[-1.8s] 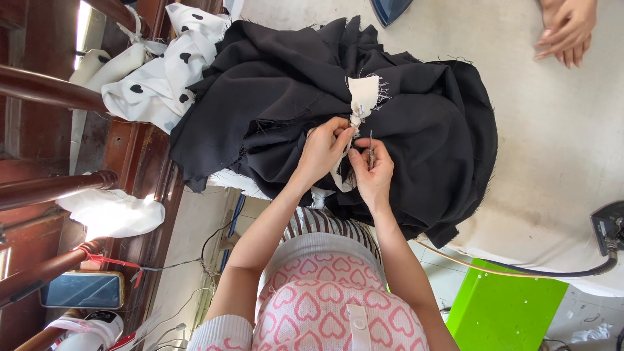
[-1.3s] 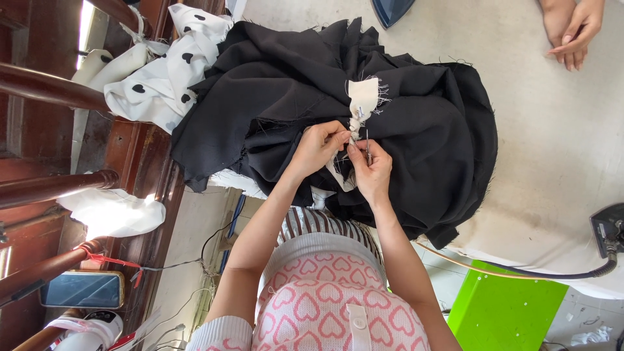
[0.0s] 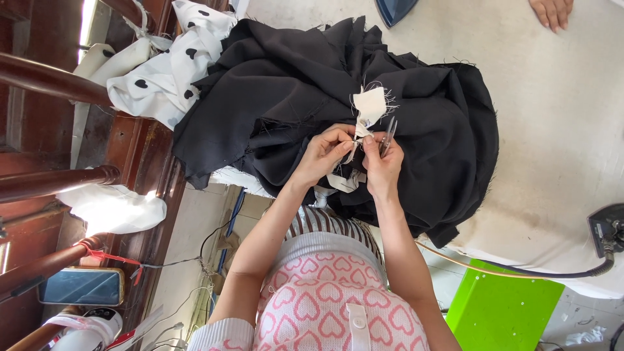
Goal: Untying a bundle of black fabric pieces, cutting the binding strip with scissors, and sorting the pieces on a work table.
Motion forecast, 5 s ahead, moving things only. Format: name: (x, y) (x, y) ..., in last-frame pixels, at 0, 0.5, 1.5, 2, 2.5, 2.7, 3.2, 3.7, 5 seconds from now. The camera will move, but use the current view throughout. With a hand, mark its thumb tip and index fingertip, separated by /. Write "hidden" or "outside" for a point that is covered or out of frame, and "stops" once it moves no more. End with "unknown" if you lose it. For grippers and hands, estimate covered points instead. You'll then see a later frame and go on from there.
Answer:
small metal thread scissors: (388, 137) (383, 139) (372, 154) (377, 148) (375, 142) (373, 147) (376, 153) (382, 135) (470, 156)
left hand: (351, 142)/(353, 148) (350, 141)/(350, 148) (355, 141)/(354, 145) (354, 141)/(349, 148) (352, 141)/(346, 144) (353, 143)/(360, 132) (354, 143)/(356, 135) (345, 145)/(351, 142) (349, 150)/(355, 150)
right hand: (367, 135)/(365, 140) (363, 136)/(363, 140) (346, 150)/(358, 135) (365, 146)/(369, 143) (364, 138)/(368, 137) (364, 142)/(364, 138) (362, 146)/(363, 141) (369, 132)/(380, 111) (446, 147)/(448, 139)

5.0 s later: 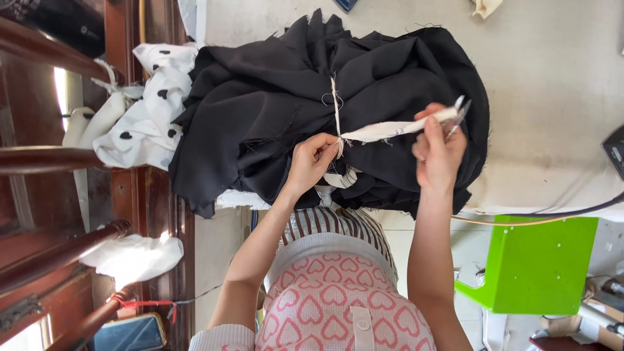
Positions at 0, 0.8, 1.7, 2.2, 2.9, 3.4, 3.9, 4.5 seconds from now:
cream cloth binding strip: (346, 137) (349, 135) (344, 130) (327, 127) (293, 135) (260, 43) stops
small metal thread scissors: (455, 120) (368, 133) (370, 138) (361, 168) (418, 187) (399, 152) (324, 162) (163, 226)
left hand: (336, 145)/(342, 144) (341, 138)/(346, 141) (332, 127)/(336, 130) (321, 111)/(324, 114) (278, 82)/(285, 70) (291, 125)/(293, 107) (321, 173)/(322, 168) (171, 228)/(171, 226)
right hand: (429, 117)/(430, 108) (356, 133)/(350, 140) (345, 138)/(347, 145) (336, 167)/(342, 173) (398, 195)/(395, 188) (396, 160)/(397, 137) (338, 162)/(337, 152) (303, 160)/(297, 154)

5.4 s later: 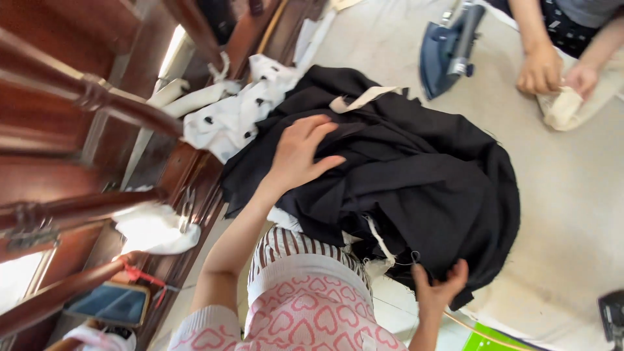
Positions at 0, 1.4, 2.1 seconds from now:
bundle of black fabric pieces: (380, 180) (377, 177) (321, 136)
left hand: (344, 158)/(334, 126) (373, 152)/(370, 144) (292, 115)/(278, 103)
right hand: (418, 268)/(460, 263) (478, 240)/(498, 247) (383, 103)/(394, 105)

